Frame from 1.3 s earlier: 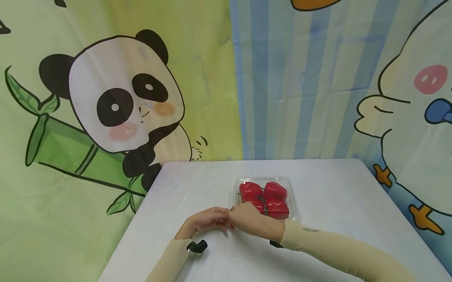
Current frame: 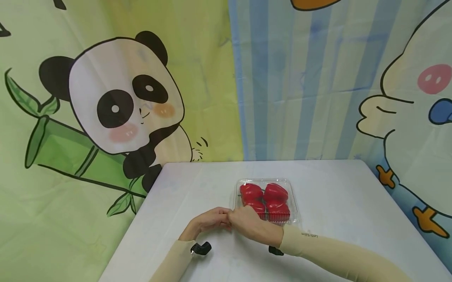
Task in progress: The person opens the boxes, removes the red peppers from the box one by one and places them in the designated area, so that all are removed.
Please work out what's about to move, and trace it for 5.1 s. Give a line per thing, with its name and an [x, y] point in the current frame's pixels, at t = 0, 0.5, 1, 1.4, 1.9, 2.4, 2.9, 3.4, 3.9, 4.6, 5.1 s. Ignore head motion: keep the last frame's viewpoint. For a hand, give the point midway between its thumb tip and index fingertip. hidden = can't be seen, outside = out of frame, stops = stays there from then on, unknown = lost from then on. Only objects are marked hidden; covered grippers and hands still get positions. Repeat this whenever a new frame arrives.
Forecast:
clear plastic clamshell box: [266, 201] [266, 201] [266, 201] [266, 201] [265, 200] [265, 198] [266, 197] [265, 195] [265, 192] [266, 196] [267, 196]
left hand: [232, 223] [233, 223] [234, 224] [234, 224] [235, 221] [233, 210] [236, 194] [236, 192] [237, 192] [237, 196] [238, 196]
right hand: [230, 222] [230, 222] [230, 221] [230, 221] [230, 222] [243, 219] [280, 216] [294, 190] [288, 148] [286, 166] [286, 168]

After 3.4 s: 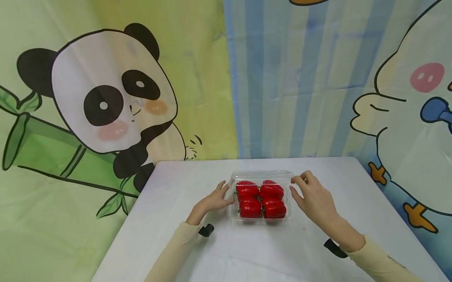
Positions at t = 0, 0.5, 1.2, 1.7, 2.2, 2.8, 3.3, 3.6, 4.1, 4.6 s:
right hand: [290, 189] [284, 147] [281, 164] [281, 167] [273, 165] [249, 191] [247, 201] [244, 201] [244, 199] [243, 195]

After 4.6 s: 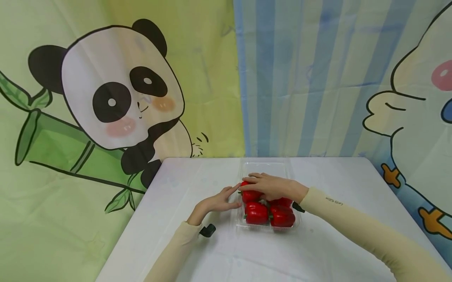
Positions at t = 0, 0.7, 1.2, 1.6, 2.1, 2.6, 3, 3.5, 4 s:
red bell pepper: [251, 190] [253, 182] [259, 179] [266, 175] [280, 171] [299, 168] [309, 170] [308, 175] [308, 175]
right hand: [249, 195] [250, 187] [254, 180] [263, 175] [277, 169] [296, 166] [306, 168] [304, 173] [304, 173]

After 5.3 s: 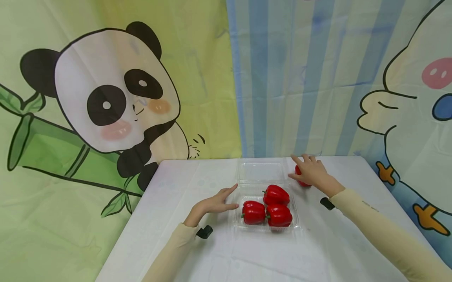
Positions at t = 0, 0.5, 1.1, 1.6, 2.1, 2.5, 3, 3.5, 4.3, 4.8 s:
red bell pepper: [254, 212] [254, 212] [254, 212] [253, 212] [252, 212] [252, 212] [252, 209] [252, 203] [261, 192] [270, 184]
right hand: [290, 167] [271, 175] [255, 201] [251, 216] [250, 218] [249, 217] [250, 215] [251, 210] [260, 197] [269, 188]

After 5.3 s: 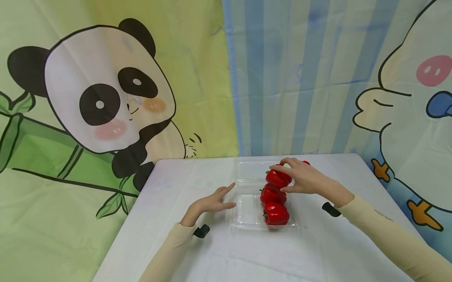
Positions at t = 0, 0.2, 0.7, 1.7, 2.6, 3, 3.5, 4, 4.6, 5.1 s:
red bell pepper: [278, 178] [283, 176] [296, 172] [321, 166] [321, 169] stops
right hand: [276, 181] [281, 179] [294, 176] [318, 168] [319, 170] [318, 171] [318, 171] [317, 170] [310, 170] [285, 181]

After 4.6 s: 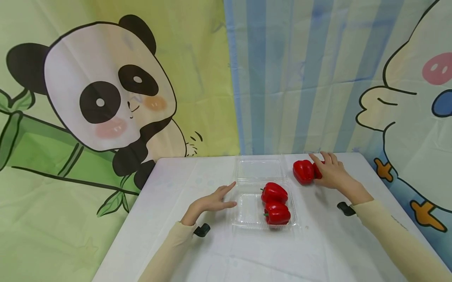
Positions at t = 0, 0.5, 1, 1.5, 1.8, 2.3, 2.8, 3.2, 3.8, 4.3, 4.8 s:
red bell pepper: [274, 193] [274, 193] [274, 193] [273, 193] [274, 193] [274, 193] [273, 193] [273, 191] [277, 187] [282, 184] [289, 182]
right hand: [311, 170] [286, 181] [274, 196] [273, 199] [272, 199] [272, 198] [272, 197] [272, 193] [275, 190] [279, 186] [286, 184]

